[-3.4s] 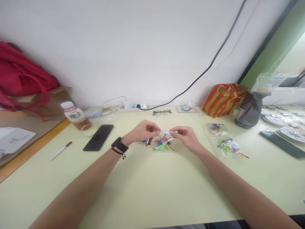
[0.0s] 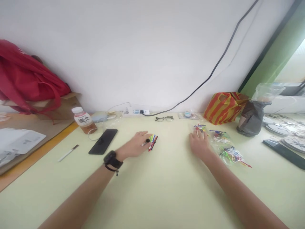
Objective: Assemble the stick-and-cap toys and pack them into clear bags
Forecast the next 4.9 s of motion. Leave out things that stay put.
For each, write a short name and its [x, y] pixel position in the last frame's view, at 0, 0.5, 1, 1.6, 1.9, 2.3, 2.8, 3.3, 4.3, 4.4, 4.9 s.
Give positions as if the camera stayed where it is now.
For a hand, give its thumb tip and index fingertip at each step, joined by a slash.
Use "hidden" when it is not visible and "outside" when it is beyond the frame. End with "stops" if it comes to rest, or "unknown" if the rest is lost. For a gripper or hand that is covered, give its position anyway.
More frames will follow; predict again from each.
yellow cap: hidden hidden hidden [162, 152] [162, 153] [162, 152] [164, 157] [164, 160] [166, 164] stops
black stick: [154, 143] [167, 159] hidden hidden hidden [174, 154] [178, 153] hidden hidden hidden [183, 150]
red stick: [152, 144] [166, 162] [171, 162] [176, 163] [179, 164] [182, 165] [182, 166] [182, 166] [183, 166] [182, 164] [182, 157]
blue stick: [152, 141] [164, 160] [164, 162] [164, 160] [167, 159] [170, 159] [171, 159] [169, 158] [170, 158] [170, 157] [173, 157]
green stick: hidden hidden [164, 160] [165, 159] [165, 158] [166, 159] [171, 158] [175, 157] [170, 154] [170, 154] [174, 155]
green cap: [152, 137] [159, 145] hidden hidden hidden hidden [161, 146] hidden hidden hidden hidden
left hand: [152, 144]/[154, 138] [167, 166]/[173, 152] [157, 152]/[167, 150] [162, 155]/[167, 152] [164, 156]/[166, 154] [162, 154]/[165, 152] [166, 162]/[167, 158] [165, 163]/[166, 163] [166, 169]/[167, 161] [166, 167]/[167, 160] [167, 168]/[168, 165]
right hand: [193, 141]/[190, 137] [169, 161]/[163, 145] [174, 156]/[170, 159] [172, 157]/[169, 158] [175, 156]/[172, 159] [179, 155]/[176, 159] [175, 154]/[171, 151] [173, 158]/[170, 159] [176, 153]/[175, 156] [177, 152]/[176, 155] [190, 140]/[190, 141]

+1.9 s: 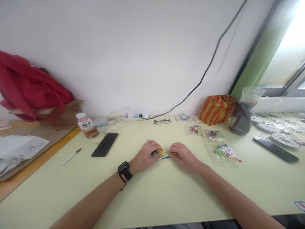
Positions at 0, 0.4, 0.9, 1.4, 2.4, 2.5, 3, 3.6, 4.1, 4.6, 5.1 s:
yellow cap: [161, 152] [161, 151] [163, 156] [162, 158] [164, 162] stops
yellow stick: hidden hidden hidden hidden hidden hidden hidden [179, 158] [169, 151] [162, 159] [162, 160]
black stick: hidden [172, 153] [175, 152] hidden hidden hidden [179, 149] [172, 146] [176, 141] stops
red stick: [176, 162] [180, 163] [179, 163] [179, 163] [180, 163] [179, 162] [179, 155] [169, 150] [170, 145] stops
blue stick: [165, 157] [168, 157] [169, 157] [167, 156] [168, 157] [168, 156] [171, 155] [169, 149] [168, 144] stops
green stick: [163, 156] [164, 157] [168, 156] [172, 155] [168, 153] [168, 153] [172, 154] [168, 148] [165, 144] stops
left hand: [163, 154]/[164, 153] [161, 153]/[163, 151] [165, 159]/[165, 156] [163, 161]/[165, 161] [165, 166]/[165, 159] [164, 165]/[165, 158] [165, 166]/[166, 162] [165, 164]/[167, 162] [165, 165]/[165, 160] [165, 168]/[166, 151] [166, 164]/[167, 162]
right hand: [172, 155]/[170, 157] [177, 154]/[174, 157] [173, 153]/[169, 150] [171, 156]/[168, 157] [174, 152]/[173, 155] [175, 151]/[174, 154] [185, 139]/[185, 140] [176, 157]/[171, 156] [175, 153]/[174, 154] [168, 157]/[166, 157] [167, 160]/[169, 160]

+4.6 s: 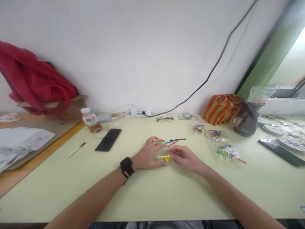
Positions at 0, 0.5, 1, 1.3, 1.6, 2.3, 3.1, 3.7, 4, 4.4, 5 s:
yellow cap: [167, 158] [168, 158] [168, 159] [169, 159] [168, 159] [168, 159] [167, 159] [185, 151] stops
yellow stick: [164, 156] [165, 157] [168, 157] [169, 157] [168, 157] [168, 157] [168, 159] [180, 151] stops
black cap: hidden hidden hidden hidden hidden hidden hidden [165, 151] [168, 159] stops
left hand: [167, 165]/[168, 148] [168, 161]/[169, 160] [169, 165]/[169, 163] [167, 157]/[168, 151] [157, 141]/[160, 141] [159, 148]/[160, 146] [157, 142]/[158, 143] [165, 147]/[168, 148] [169, 155]/[173, 156] [169, 157]/[173, 152] [170, 157]/[171, 150]
right hand: [171, 155]/[169, 154] [169, 157]/[171, 158] [173, 158]/[173, 160] [173, 154]/[172, 152] [175, 146]/[181, 155] [177, 146]/[176, 148] [170, 161]/[167, 162] [185, 153]/[184, 153] [183, 143]/[180, 142] [178, 145]/[174, 142] [179, 145]/[176, 142]

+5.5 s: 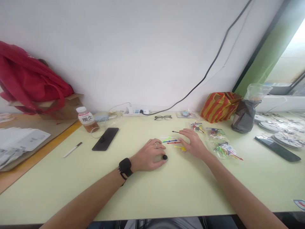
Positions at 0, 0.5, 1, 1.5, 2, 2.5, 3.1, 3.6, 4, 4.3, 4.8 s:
black stick: [178, 132] [176, 137] [163, 156] [165, 154] [168, 155] stops
white cap: [146, 149] [146, 149] [146, 149] [146, 149] [146, 149] [146, 149] [146, 149] [146, 149] [146, 149] [145, 150] [153, 156]
left hand: [165, 162]/[166, 157] [165, 159]/[164, 154] [164, 158]/[165, 154] [166, 158]/[167, 156] [167, 161]/[167, 161] [161, 145]/[164, 142] [158, 143]/[162, 140] [147, 135]/[151, 135] [148, 143]/[153, 138] [147, 151]/[154, 140] [152, 157]/[156, 149]
right hand: [180, 138]/[179, 134] [180, 139]/[177, 139] [169, 154]/[167, 153] [172, 156]/[169, 152] [171, 155]/[171, 154] [172, 149]/[170, 146] [177, 142]/[188, 156] [175, 143]/[184, 151] [177, 144]/[183, 150] [178, 144]/[182, 150] [173, 150]/[171, 150]

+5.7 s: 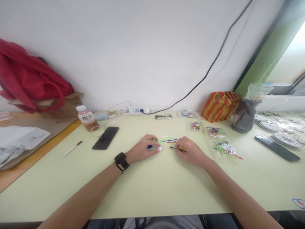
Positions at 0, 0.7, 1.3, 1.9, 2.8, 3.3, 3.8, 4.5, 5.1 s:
yellow cap: [183, 149] [191, 147] [198, 146] stops
black cap: [180, 148] hidden hidden hidden hidden [192, 143] stops
black stick: [177, 148] hidden hidden hidden hidden [191, 141] stops
white cap: [160, 149] [162, 148] [166, 149] [170, 153] [170, 153] [170, 153] [170, 153] [170, 153] [167, 154]
white stick: [166, 137] [166, 137] [172, 134] [174, 131] [169, 147] [167, 152] stops
blue cap: [150, 147] hidden hidden hidden hidden hidden [156, 140] stops
left hand: [160, 151]/[162, 148] [161, 152]/[164, 148] [164, 155]/[168, 149] [165, 156]/[170, 148] [163, 148]/[165, 150] [154, 150]/[159, 148] [153, 151]/[159, 148] [163, 156]/[168, 148] [165, 158]/[168, 157]
right hand: [181, 150]/[178, 152] [180, 145]/[175, 143] [175, 144]/[175, 142] [176, 141]/[173, 135] [174, 147]/[172, 146] [176, 152]/[170, 146] [176, 155]/[171, 148] [176, 154]/[171, 149] [171, 153]/[171, 155]

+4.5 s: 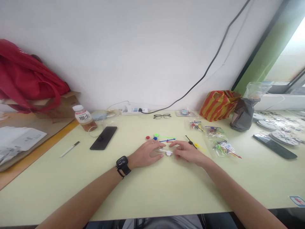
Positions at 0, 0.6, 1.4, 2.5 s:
left hand: [162, 156]/[167, 147] [164, 158]/[167, 157] [162, 146]/[166, 144] [158, 141]/[161, 140]
right hand: [175, 154]/[170, 149] [170, 152]/[170, 155] [172, 145]/[172, 133] [171, 145]/[173, 151]

